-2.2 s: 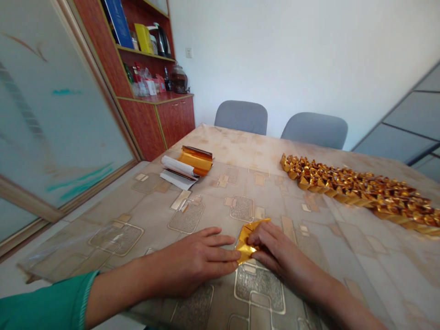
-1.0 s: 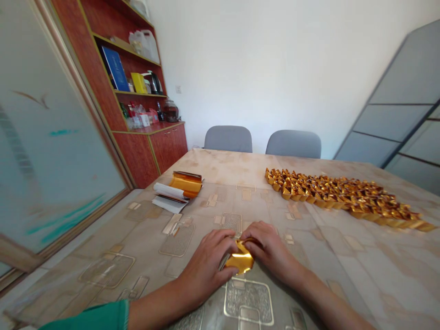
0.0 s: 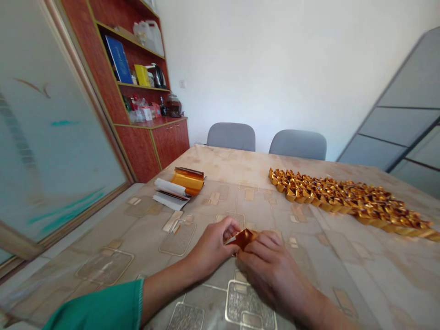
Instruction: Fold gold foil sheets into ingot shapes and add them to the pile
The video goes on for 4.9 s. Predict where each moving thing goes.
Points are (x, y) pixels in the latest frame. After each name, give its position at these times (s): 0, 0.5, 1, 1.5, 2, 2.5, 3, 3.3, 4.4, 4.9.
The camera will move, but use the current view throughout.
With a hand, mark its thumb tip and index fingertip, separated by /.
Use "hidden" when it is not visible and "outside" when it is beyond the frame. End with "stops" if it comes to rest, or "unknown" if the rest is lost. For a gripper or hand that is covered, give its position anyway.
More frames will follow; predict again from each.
folded gold foil sheet: (243, 239) (240, 243) (239, 243) (240, 244) (237, 243) (232, 245) (232, 246) (232, 247) (236, 245) (240, 245)
left hand: (240, 247)/(239, 237) (224, 246)/(225, 237) (213, 247)/(214, 228) (228, 245)/(229, 240) (213, 261)/(218, 251) (215, 251)/(214, 250) (213, 249)/(213, 246) (217, 250)/(225, 238) (234, 249)/(230, 248) (233, 246)/(236, 239)
right hand: (246, 261)/(238, 264) (243, 268)/(231, 262) (243, 267)/(233, 269) (249, 239)/(241, 241) (235, 255)/(238, 255) (237, 251)/(238, 257) (238, 251)/(238, 252) (238, 250)/(236, 247) (242, 245)/(239, 255) (254, 236)/(247, 235)

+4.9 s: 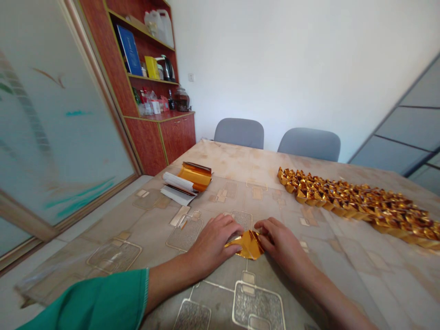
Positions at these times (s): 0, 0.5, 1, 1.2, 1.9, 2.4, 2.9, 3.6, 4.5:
folded gold foil sheet: (247, 245) (250, 248) (249, 252) (259, 240) (260, 257) (258, 255) (261, 251) (259, 253) (258, 256)
left hand: (241, 246)/(244, 238) (241, 245)/(246, 237) (241, 243)/(247, 236) (248, 234)/(248, 240) (251, 276)/(252, 271) (248, 271)/(248, 274) (247, 269)/(256, 265) (248, 271)/(254, 268) (246, 273)/(255, 269)
right hand: (262, 237)/(255, 236) (263, 242)/(252, 231) (265, 251)/(262, 253) (270, 244)/(271, 255) (270, 269)/(267, 272) (263, 251)/(263, 255) (263, 247)/(263, 253) (262, 249)/(263, 251) (260, 250)/(262, 251)

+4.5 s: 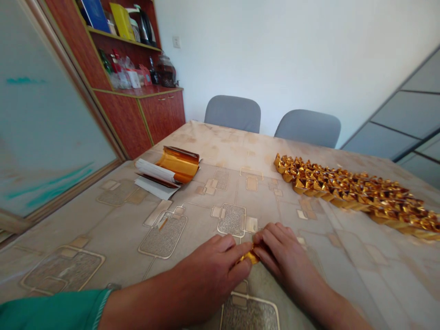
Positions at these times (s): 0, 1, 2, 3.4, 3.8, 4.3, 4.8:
folded gold foil sheet: (251, 256) (255, 251) (253, 254) (263, 255) (257, 243) (258, 241) (254, 242)
left hand: (237, 277)/(248, 272) (237, 284)/(256, 268) (239, 306)/(255, 276) (253, 252)/(253, 256) (260, 242)/(244, 235) (257, 240)/(258, 228) (259, 241)/(248, 223)
right hand: (253, 248)/(256, 250) (256, 253)/(257, 251) (264, 252)/(267, 260) (269, 241)/(272, 250) (273, 245)/(269, 251) (259, 264)/(255, 265) (257, 251)/(268, 260)

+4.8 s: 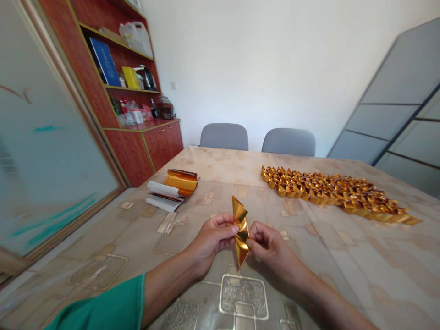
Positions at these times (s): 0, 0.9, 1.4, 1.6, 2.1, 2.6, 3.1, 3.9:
folded gold foil sheet: (241, 233) (239, 232) (237, 228) (237, 223) (239, 224) (241, 225) (237, 220) (238, 224)
left hand: (243, 229)/(237, 220) (237, 229)/(231, 225) (240, 227)/(232, 226) (241, 228)/(233, 228) (244, 231)/(237, 227) (246, 231)/(239, 231) (243, 228)/(241, 225) (242, 231)/(236, 234)
right hand: (244, 239)/(253, 246) (247, 248)/(232, 242) (245, 248)/(238, 247) (247, 243)/(244, 245) (248, 231)/(253, 240) (251, 228)/(253, 238) (246, 231)/(252, 239) (241, 238)/(250, 241)

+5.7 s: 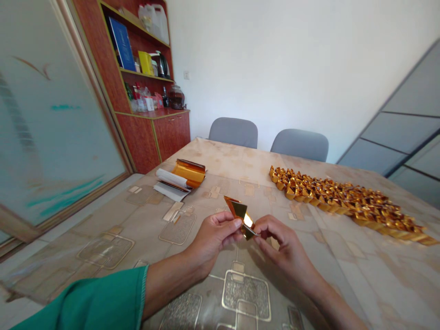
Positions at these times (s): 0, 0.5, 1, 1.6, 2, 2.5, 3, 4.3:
left hand: (246, 221)/(241, 221) (250, 226)/(247, 224) (253, 228)/(249, 227) (251, 227)/(248, 223) (251, 226)/(249, 223) (248, 223)/(245, 221) (251, 228)/(249, 224) (250, 226)/(242, 225)
right hand: (254, 238)/(254, 241) (251, 231)/(256, 238) (248, 234)/(256, 236) (252, 231)/(259, 240) (254, 229)/(259, 241) (251, 234)/(256, 238) (253, 234)/(258, 242) (253, 235)/(261, 250)

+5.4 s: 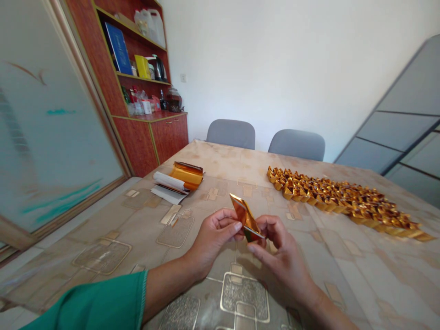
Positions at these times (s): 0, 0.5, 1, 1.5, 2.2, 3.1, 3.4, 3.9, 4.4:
left hand: (246, 225)/(240, 221) (245, 224)/(239, 222) (245, 223)/(245, 219) (241, 220)/(241, 219) (244, 223)/(244, 223) (247, 226)/(248, 224) (251, 233)/(252, 228) (250, 230)/(252, 228) (248, 229)/(252, 225)
right hand: (249, 242)/(254, 230) (247, 246)/(247, 237) (251, 243)/(250, 243) (250, 241)/(254, 247) (249, 246)/(245, 250) (251, 233)/(256, 241) (252, 236)/(253, 244) (253, 231)/(254, 246) (257, 227)/(258, 240)

